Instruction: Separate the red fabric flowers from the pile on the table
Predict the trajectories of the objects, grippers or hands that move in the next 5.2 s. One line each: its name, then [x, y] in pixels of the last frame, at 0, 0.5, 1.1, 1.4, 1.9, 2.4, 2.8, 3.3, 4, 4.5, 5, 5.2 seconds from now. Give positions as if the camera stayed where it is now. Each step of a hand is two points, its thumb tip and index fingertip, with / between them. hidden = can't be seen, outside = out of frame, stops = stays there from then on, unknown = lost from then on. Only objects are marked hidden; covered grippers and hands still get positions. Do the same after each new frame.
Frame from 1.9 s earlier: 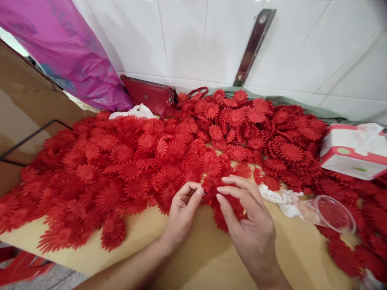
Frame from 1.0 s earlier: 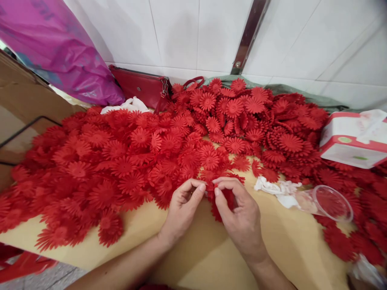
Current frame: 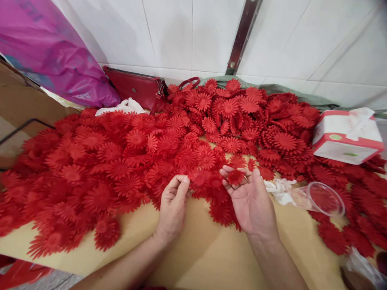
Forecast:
thin stack of red fabric flowers: [235, 176] [234, 176] [208, 186] [245, 181] [277, 181] [250, 182] [218, 181] [216, 179] stops
left hand: [189, 178]/[189, 187] [189, 179]/[190, 188] [204, 186]/[204, 191] [238, 271]/[239, 274] [230, 217]/[235, 205] [213, 191]/[208, 177] [219, 179]/[220, 181] [216, 179]/[212, 185] [220, 182]/[215, 183] [221, 182]/[217, 189] [213, 177]/[212, 184] [218, 180]/[216, 185]
right hand: [250, 169]/[242, 173] [232, 175]/[232, 169] [211, 188]/[209, 190] [236, 177]/[234, 178] [268, 171]/[267, 171] [240, 174]/[239, 173] [222, 185]/[219, 183] [219, 184]/[221, 179] [223, 182]/[222, 181] [225, 183]/[223, 184] [230, 179]/[230, 181] [222, 183]/[224, 177]

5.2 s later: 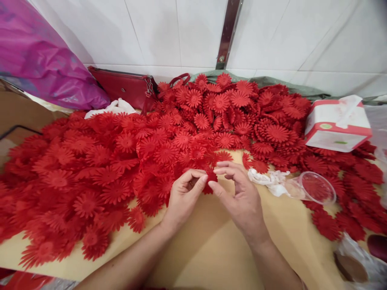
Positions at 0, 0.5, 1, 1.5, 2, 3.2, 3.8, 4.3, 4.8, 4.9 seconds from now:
thin stack of red fabric flowers: [210, 173] [226, 173] [229, 170] [213, 178] [205, 176] [206, 173] [240, 167] [226, 178] [236, 177] [238, 174]
left hand: [210, 176]/[209, 181] [202, 173]/[203, 177] [196, 172]/[194, 169] [210, 178]/[210, 178] [209, 178]/[204, 185] [198, 173]/[204, 178] [198, 177]/[201, 169] [203, 201]/[202, 181] [216, 190]/[222, 184] [210, 185]/[215, 180]
right hand: [214, 180]/[216, 173] [235, 168]/[235, 172] [239, 166]/[238, 171] [223, 173]/[218, 174] [212, 180]/[210, 177] [228, 175]/[224, 168] [244, 165]/[245, 163] [219, 176]/[216, 176] [229, 174]/[230, 174] [229, 171]/[232, 169]

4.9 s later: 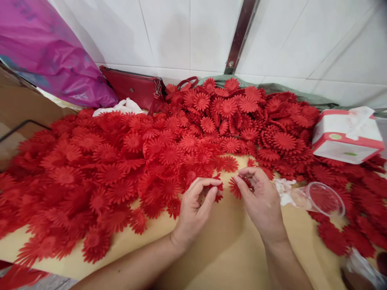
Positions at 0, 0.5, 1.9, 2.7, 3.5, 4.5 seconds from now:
thin stack of red fabric flowers: [244, 180] [233, 178] [216, 179] [215, 181] [218, 182] [213, 181]
left hand: [215, 190]/[220, 185] [211, 185]/[201, 168] [215, 183]/[204, 175] [215, 182]/[212, 185] [216, 183]/[220, 188] [204, 180]/[203, 186]
right hand: [235, 176]/[238, 174] [227, 178]/[230, 169] [223, 184]/[222, 178] [221, 183]/[218, 180] [221, 183]/[218, 180] [225, 182]/[222, 183]

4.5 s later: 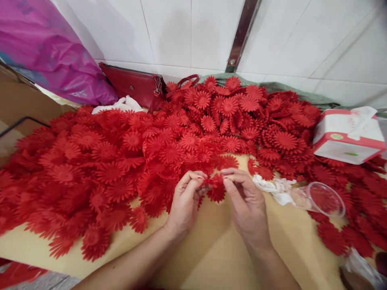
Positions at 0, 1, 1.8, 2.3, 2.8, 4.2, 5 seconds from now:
thick stack of red fabric flowers: hidden hidden [225, 163] [211, 174] [215, 184] [221, 177] [219, 178]
left hand: [205, 179]/[204, 185] [200, 181]/[179, 159] [216, 193]/[220, 175] [206, 174]/[206, 168] [211, 180]/[207, 181] [219, 184]/[216, 178] [213, 183]/[213, 177]
right hand: [226, 181]/[223, 182] [232, 159]/[230, 153] [235, 162]/[238, 154] [211, 187]/[217, 161] [218, 186]/[212, 169] [220, 181]/[221, 171] [217, 183]/[216, 169]

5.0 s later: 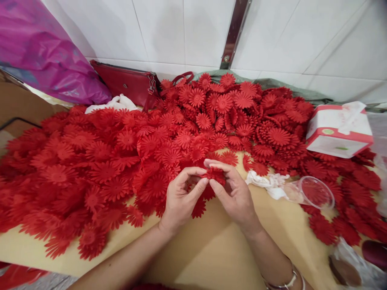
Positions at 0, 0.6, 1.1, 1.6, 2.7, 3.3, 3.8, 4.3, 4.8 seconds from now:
thick stack of red fabric flowers: [213, 175] [211, 183] [217, 185] [211, 187] [220, 199] [236, 192] [226, 193] [217, 186] [206, 178]
left hand: [207, 180]/[207, 174] [212, 188]/[204, 179] [220, 192]/[219, 179] [217, 189]/[219, 185] [218, 191]/[217, 191] [225, 201]/[223, 180] [227, 206]/[232, 182] [220, 191]/[221, 184] [210, 180]/[208, 173]
right hand: [211, 180]/[210, 166] [217, 177]/[213, 182] [221, 173]/[215, 169] [218, 176]/[213, 169] [199, 213]/[205, 178] [248, 172]/[239, 191] [240, 173]/[217, 186] [231, 180]/[204, 178] [211, 177]/[209, 173]

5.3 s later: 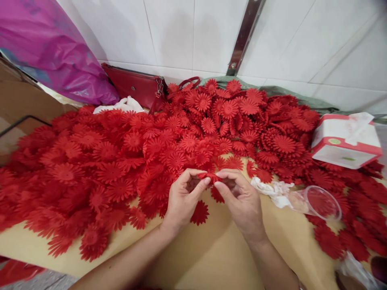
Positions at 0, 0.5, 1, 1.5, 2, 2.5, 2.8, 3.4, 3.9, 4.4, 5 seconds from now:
thick stack of red fabric flowers: [209, 177] [211, 175] [215, 177] [214, 177] [217, 178] [219, 180] [220, 180] [222, 173] [217, 174] stops
left hand: [212, 179]/[208, 176] [210, 175]/[206, 177] [214, 181]/[210, 176] [215, 183]/[211, 177] [214, 186]/[216, 180] [216, 188]/[220, 182] [217, 188]/[222, 183] [209, 178]/[208, 175] [204, 179]/[202, 174] [213, 181]/[208, 176] [210, 182]/[211, 179]
right hand: [216, 181]/[218, 177] [218, 180]/[220, 178] [217, 181]/[216, 177] [219, 181]/[216, 180] [222, 181]/[219, 180] [223, 182]/[221, 180] [223, 183]/[221, 182] [229, 180]/[231, 183] [223, 180]/[223, 182] [220, 182]/[218, 184] [220, 182]/[218, 185]

